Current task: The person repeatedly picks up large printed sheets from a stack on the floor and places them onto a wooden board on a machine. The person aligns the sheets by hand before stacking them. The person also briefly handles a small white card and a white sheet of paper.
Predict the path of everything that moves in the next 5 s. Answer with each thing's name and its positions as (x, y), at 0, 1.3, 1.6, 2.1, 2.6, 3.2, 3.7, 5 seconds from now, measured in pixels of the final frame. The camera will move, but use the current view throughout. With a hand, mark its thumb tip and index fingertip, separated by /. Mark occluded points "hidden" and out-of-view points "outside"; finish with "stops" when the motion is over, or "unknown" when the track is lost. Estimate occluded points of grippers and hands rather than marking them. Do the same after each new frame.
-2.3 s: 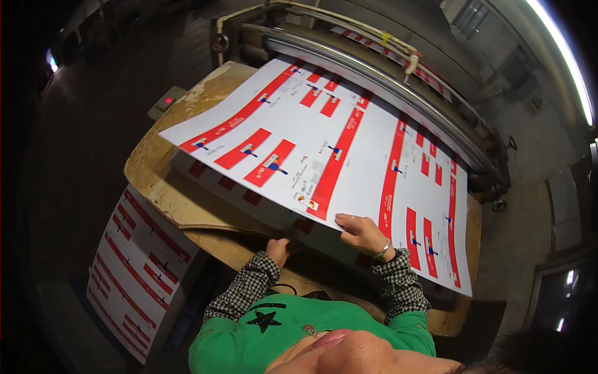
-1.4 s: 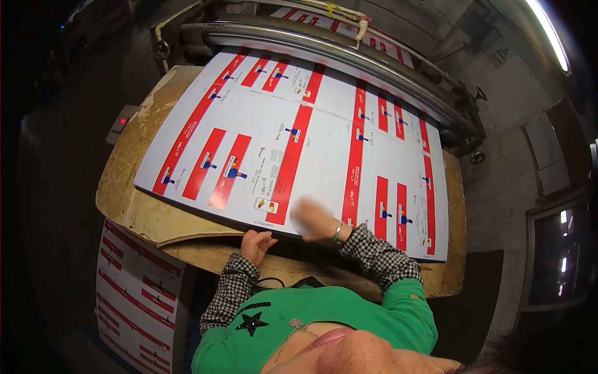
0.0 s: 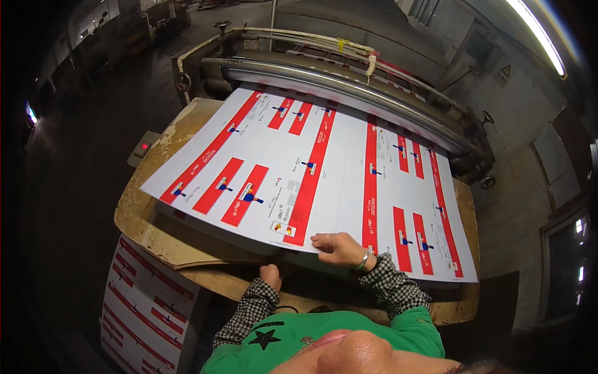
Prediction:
red and white printed sheet: hidden (332, 186) (335, 186) (333, 187) (346, 147) hidden hidden hidden
red and white printed sheet: hidden hidden hidden hidden (329, 208) (334, 183) (345, 157) hidden
right hand: (321, 254)/(317, 244) (311, 269)/(308, 238) (317, 268)/(313, 244) (320, 259)/(322, 256) (311, 267)/(307, 240) (325, 259)/(318, 250) (304, 253)/(309, 228) (302, 265)/(301, 233)

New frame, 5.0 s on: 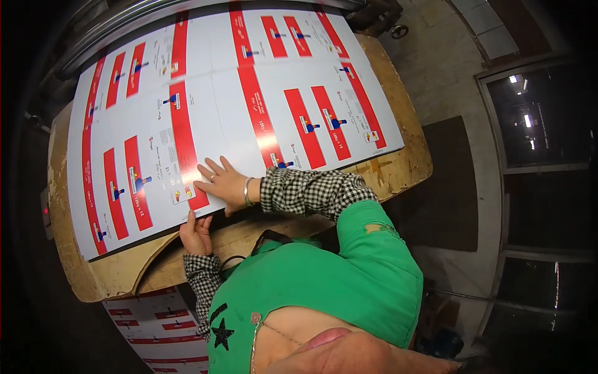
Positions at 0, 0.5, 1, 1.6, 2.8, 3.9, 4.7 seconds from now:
red and white printed sheet: (217, 117) (208, 98) (211, 94) hidden hidden hidden hidden
red and white printed sheet: hidden hidden (229, 170) (207, 121) hidden hidden hidden
left hand: (189, 212)/(194, 205) (190, 217)/(194, 207) (204, 232)/(209, 225) (206, 223)/(209, 216) (206, 221)/(209, 213) (206, 223)/(205, 223) (209, 240)/(215, 235)
right hand: (220, 206)/(198, 173) (224, 201)/(219, 192) (221, 206)/(210, 183) (228, 204)/(215, 197) (234, 204)/(224, 199) (229, 212)/(219, 197) (228, 207)/(225, 192)

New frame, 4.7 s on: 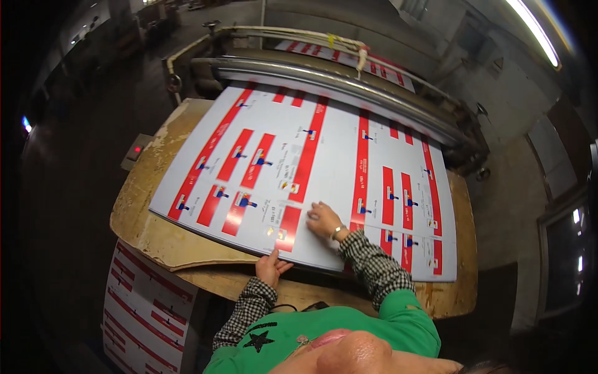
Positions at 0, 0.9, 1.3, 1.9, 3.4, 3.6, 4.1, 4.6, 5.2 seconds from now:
stack of red and white printed sheets: (313, 220) (313, 220) (313, 220) (313, 220) (336, 172) (335, 169) (330, 157) (335, 154) (335, 162)
red and white printed sheet: (313, 229) (323, 158) (324, 132) hidden hidden hidden hidden hidden hidden
red and white printed sheet: hidden hidden (321, 191) (319, 164) hidden hidden hidden hidden hidden
left hand: (276, 249)/(283, 249) (278, 235)/(284, 234) (281, 231)/(286, 233) (283, 238)/(288, 237) (251, 228)/(255, 223) (196, 213)/(202, 208) (160, 175)/(153, 180) (178, 180)/(164, 179) (152, 189)/(155, 195)
right hand: (308, 229)/(310, 216) (314, 233)/(309, 228) (306, 229)/(302, 207) (317, 228)/(310, 221) (448, 262)/(443, 264) (454, 264)/(448, 266) (467, 243)/(463, 243) (456, 240)/(459, 246) (467, 263)/(460, 266)

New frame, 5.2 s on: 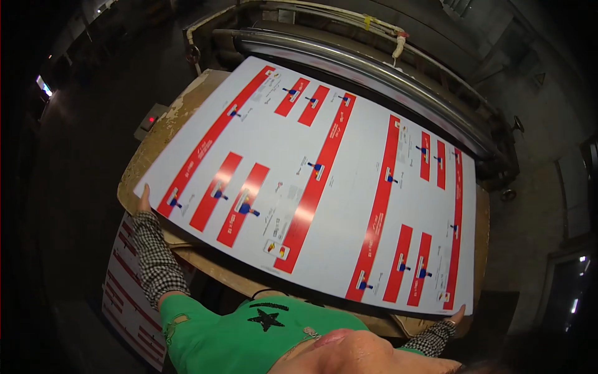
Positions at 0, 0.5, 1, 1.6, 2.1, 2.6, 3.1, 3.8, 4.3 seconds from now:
stack of red and white printed sheets: (346, 182) (337, 185) (350, 188) (341, 185) (300, 273) stops
red and white printed sheet: hidden hidden hidden hidden (341, 191) (341, 203) (330, 201) (365, 124) hidden
red and white printed sheet: hidden hidden hidden hidden hidden hidden hidden (339, 199) (345, 178)
left hand: (143, 181)/(149, 184) (162, 195)/(167, 203) (290, 258)/(301, 261) (292, 264)/(298, 262) (291, 263)/(296, 261) (292, 269)/(298, 267) (291, 268)/(298, 266) (290, 268)/(296, 264) (289, 263)/(298, 264)
right hand: (465, 302)/(459, 300) (458, 291)/(447, 300) (459, 296)/(448, 302) (454, 293)/(446, 305) (334, 251)/(354, 224) (321, 272)/(321, 265) (317, 269)/(318, 261) (317, 266)/(318, 260) (320, 256)/(318, 245)

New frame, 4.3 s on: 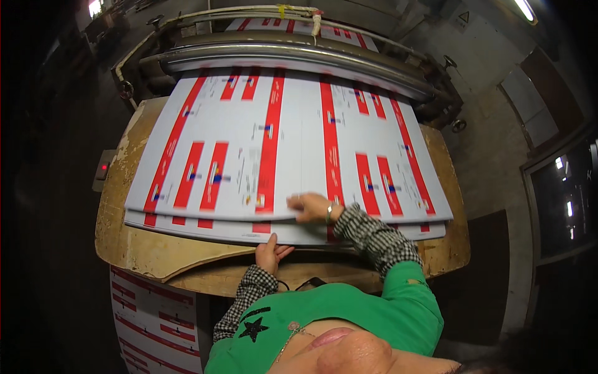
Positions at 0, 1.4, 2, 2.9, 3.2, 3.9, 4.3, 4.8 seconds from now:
red and white printed sheet: hidden (296, 182) (305, 151) (301, 135) hidden hidden hidden hidden
red and white printed sheet: hidden hidden hidden (292, 201) (287, 203) (304, 152) hidden hidden
red and white printed sheet: hidden hidden hidden hidden hidden (294, 213) (293, 195) (298, 186)
left hand: (273, 234)/(283, 235) (271, 235)/(278, 237) (270, 238)/(275, 234) (271, 264)/(275, 258) (266, 271)/(273, 269) (272, 272)/(277, 267) (273, 277)/(278, 274) (273, 272)/(280, 269)
right hand: (299, 219)/(294, 210) (280, 220)/(281, 199) (294, 225)/(293, 218) (289, 271)/(277, 242) (294, 270)/(288, 260) (283, 276)/(272, 245) (301, 270)/(294, 259) (294, 246)/(292, 234)

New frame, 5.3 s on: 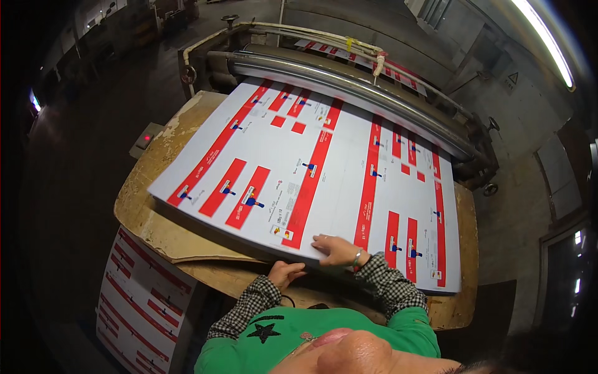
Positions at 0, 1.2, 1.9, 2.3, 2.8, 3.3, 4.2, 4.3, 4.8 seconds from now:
red and white printed sheet: (336, 187) (359, 119) hidden hidden hidden hidden hidden hidden hidden
red and white printed sheet: hidden (343, 181) (349, 145) hidden hidden hidden hidden hidden hidden
red and white printed sheet: hidden hidden (333, 204) (337, 178) (341, 163) (352, 120) hidden hidden hidden
red and white printed sheet: hidden hidden hidden hidden (307, 247) (336, 181) (335, 140) (335, 140) hidden
red and white printed sheet: hidden hidden hidden hidden hidden hidden (328, 204) (328, 204) (322, 183)
right hand: (322, 261)/(315, 242) (327, 255)/(321, 241) (311, 261)/(307, 230) (321, 252)/(316, 242) (317, 235)/(319, 222) (321, 267)/(313, 243) (316, 271)/(310, 234) (320, 276)/(312, 241) (329, 261)/(324, 253)

